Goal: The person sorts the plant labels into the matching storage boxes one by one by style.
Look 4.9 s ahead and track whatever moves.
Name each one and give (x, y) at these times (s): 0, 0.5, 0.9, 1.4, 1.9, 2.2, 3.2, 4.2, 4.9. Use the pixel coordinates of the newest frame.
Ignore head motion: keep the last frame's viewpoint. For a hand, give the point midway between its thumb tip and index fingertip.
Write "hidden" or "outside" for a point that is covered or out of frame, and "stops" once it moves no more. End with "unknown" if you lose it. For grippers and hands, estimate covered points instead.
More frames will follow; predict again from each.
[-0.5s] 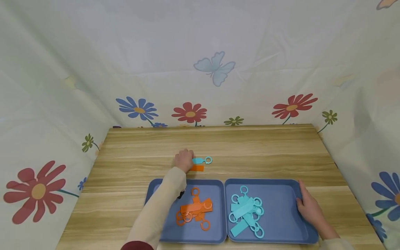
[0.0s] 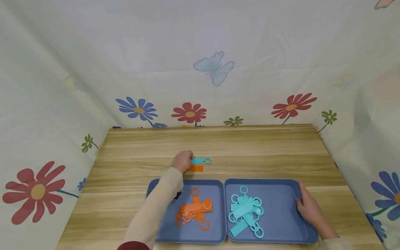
turquoise plastic plant label: (199, 160) (198, 158) (202, 153) (214, 152) (228, 158) (237, 168) (257, 200) (256, 212) (256, 212)
left hand: (188, 160) (188, 158) (193, 156) (204, 156) (216, 162) (224, 171) (241, 200) (239, 207) (229, 172)

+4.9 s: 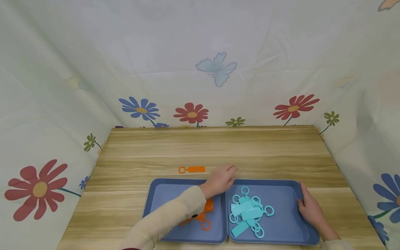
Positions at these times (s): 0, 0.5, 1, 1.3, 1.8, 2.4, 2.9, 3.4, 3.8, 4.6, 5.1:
orange plastic plant label: (192, 169) (192, 169) (192, 169) (192, 169) (194, 168) (195, 169) (196, 164) (202, 171) (204, 185) (198, 201) (197, 204)
left hand: (231, 173) (211, 160) (198, 165) (195, 168) (194, 168) (194, 167) (195, 160) (200, 165) (203, 178) (198, 194) (196, 198)

